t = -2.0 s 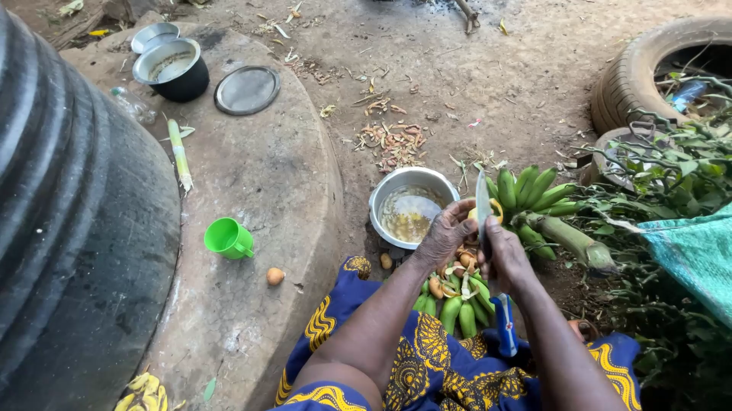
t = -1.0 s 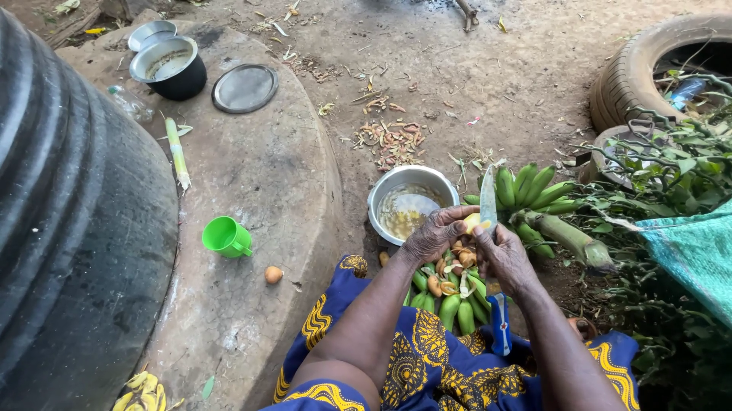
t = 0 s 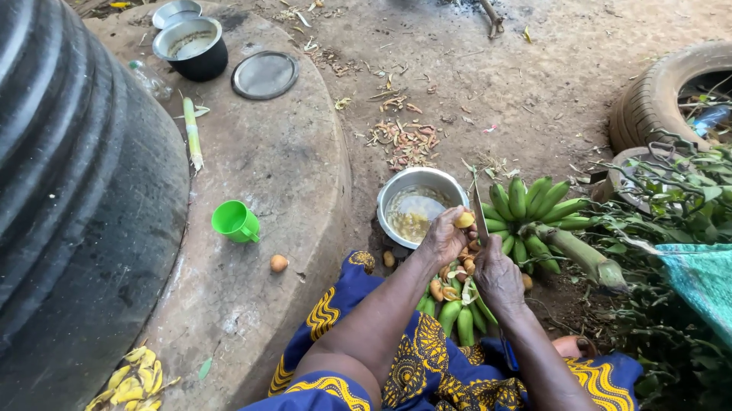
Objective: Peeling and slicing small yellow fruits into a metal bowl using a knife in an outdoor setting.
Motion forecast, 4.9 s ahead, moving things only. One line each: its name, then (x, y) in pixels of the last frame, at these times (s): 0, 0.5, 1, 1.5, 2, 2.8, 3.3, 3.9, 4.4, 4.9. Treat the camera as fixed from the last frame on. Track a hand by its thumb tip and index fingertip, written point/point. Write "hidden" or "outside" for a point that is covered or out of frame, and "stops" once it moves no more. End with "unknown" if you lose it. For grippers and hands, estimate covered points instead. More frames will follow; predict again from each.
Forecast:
knife with blue handle: (488, 260) (479, 274) (472, 274) (476, 273) (495, 259) (480, 275) (470, 275) (477, 267) (475, 276) (481, 269)
small peeled yellow potato: (464, 219) (459, 220) (458, 219) (456, 219) (481, 232) (455, 220) (456, 221) (455, 221) (462, 228) (461, 225)
left hand: (462, 204)/(466, 208) (452, 197)/(464, 210) (484, 215)/(467, 211) (476, 205)/(465, 207) (478, 218)/(485, 222) (430, 193)/(457, 206) (429, 194)/(465, 207) (437, 195)/(460, 204) (450, 204)/(478, 206) (452, 199)/(468, 200)
right hand: (484, 254)/(487, 251) (459, 269)/(473, 252) (458, 273)/(469, 249) (456, 268)/(471, 252) (476, 245)/(489, 237) (471, 259)/(475, 251) (457, 265)/(465, 256) (458, 267)/(478, 254) (457, 263)/(469, 251) (465, 262)/(481, 254)

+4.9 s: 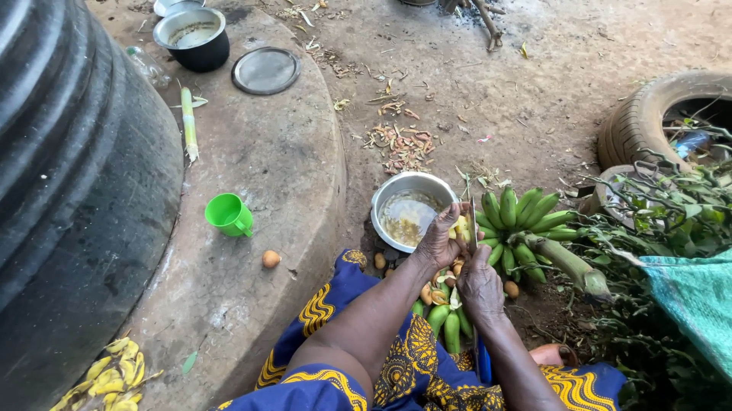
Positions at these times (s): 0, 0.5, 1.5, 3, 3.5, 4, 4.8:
knife with blue handle: (477, 274) (471, 269) (487, 262) (511, 244) (513, 243) (497, 257) (503, 270)
small peeled yellow potato: (461, 229) (462, 239) (467, 252) hidden hidden hidden hidden
larger orange-brown potato: hidden hidden hidden hidden hidden (464, 225) (481, 241)
left hand: (454, 204)/(468, 206) (460, 208)/(483, 214) (466, 226)/(475, 238) (443, 262)/(441, 258) (442, 253)/(436, 247) (464, 224)/(467, 209) (474, 231)/(485, 222)
right hand: (462, 267)/(478, 260) (449, 277)/(471, 257) (479, 251)/(488, 254) (511, 230)/(500, 237) (513, 216)/(505, 230) (502, 225)/(498, 234) (472, 256)/(494, 251)

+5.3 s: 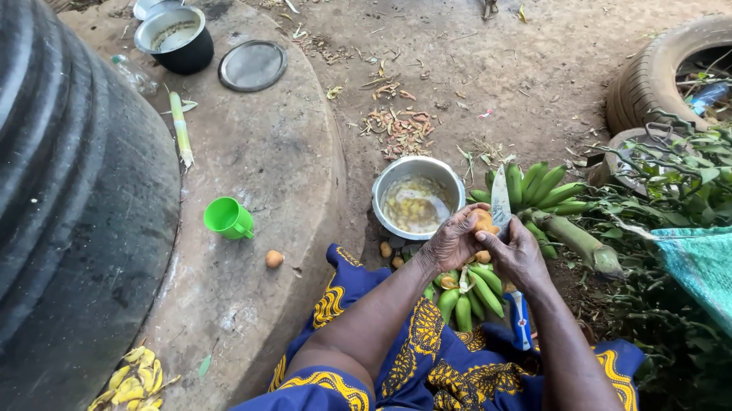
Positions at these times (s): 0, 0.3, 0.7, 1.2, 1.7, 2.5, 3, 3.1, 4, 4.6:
right hand: (477, 237)/(491, 239) (489, 225)/(498, 244) (487, 224)/(502, 230) (492, 222)/(491, 243) (491, 222)/(497, 235) (486, 228)/(498, 238) (485, 222)/(488, 247) (493, 220)/(493, 244) stops

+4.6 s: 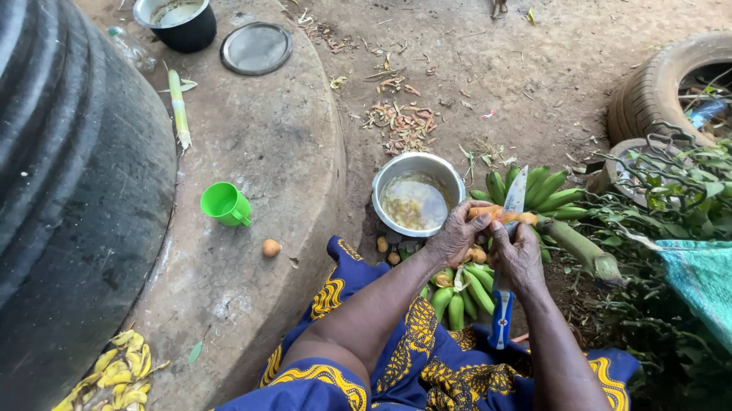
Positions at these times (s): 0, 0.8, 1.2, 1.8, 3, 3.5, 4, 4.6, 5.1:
left hand: (491, 213)/(491, 204) (487, 213)/(501, 201) (484, 215)/(497, 201) (492, 217)/(501, 197) (490, 212)/(493, 191) (495, 214)/(496, 194) (498, 222)/(492, 200) (480, 209)/(502, 194) (490, 218)/(498, 189)

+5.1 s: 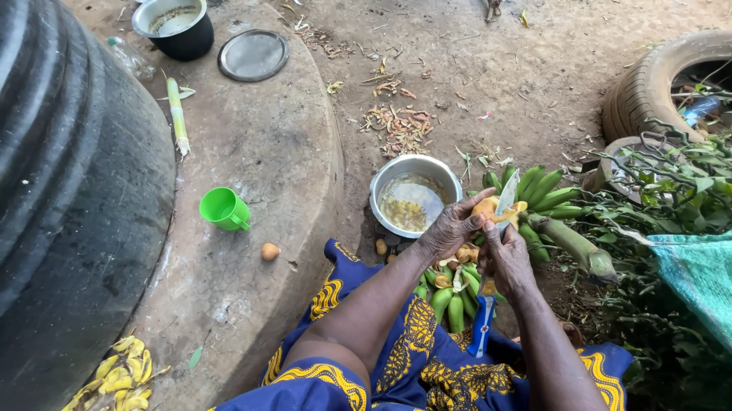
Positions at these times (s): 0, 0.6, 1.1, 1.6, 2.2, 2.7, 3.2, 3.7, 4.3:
right hand: (489, 222)/(487, 237) (494, 218)/(491, 243) (499, 214)/(492, 229) (494, 218)/(493, 229) (490, 221)/(493, 230) (485, 216)/(480, 236) (483, 217)/(478, 256) (489, 220)/(495, 218) (486, 217)/(477, 243)

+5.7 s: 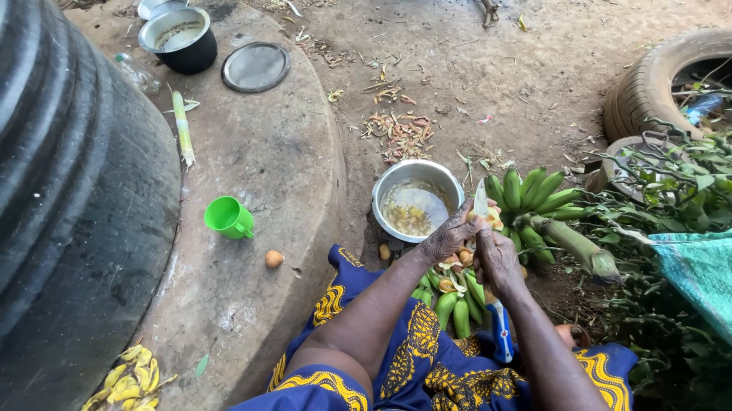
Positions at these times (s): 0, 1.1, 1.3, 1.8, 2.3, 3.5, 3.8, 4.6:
knife with blue handle: (489, 268) (509, 256) (506, 257) (498, 259) (496, 259) (499, 258) (501, 258) (504, 255)
left hand: (478, 216)/(492, 203) (475, 200)/(488, 202) (471, 200)/(484, 210) (482, 205)/(491, 213) (474, 203)/(482, 213) (468, 200)/(492, 196) (479, 216)/(496, 200) (477, 210)/(491, 196)
right hand: (483, 220)/(476, 258) (522, 215)/(514, 226) (501, 218)/(503, 229) (470, 229)/(486, 231) (479, 225)/(481, 243) (487, 223)/(486, 238) (488, 227)/(493, 240) (493, 222)/(495, 238)

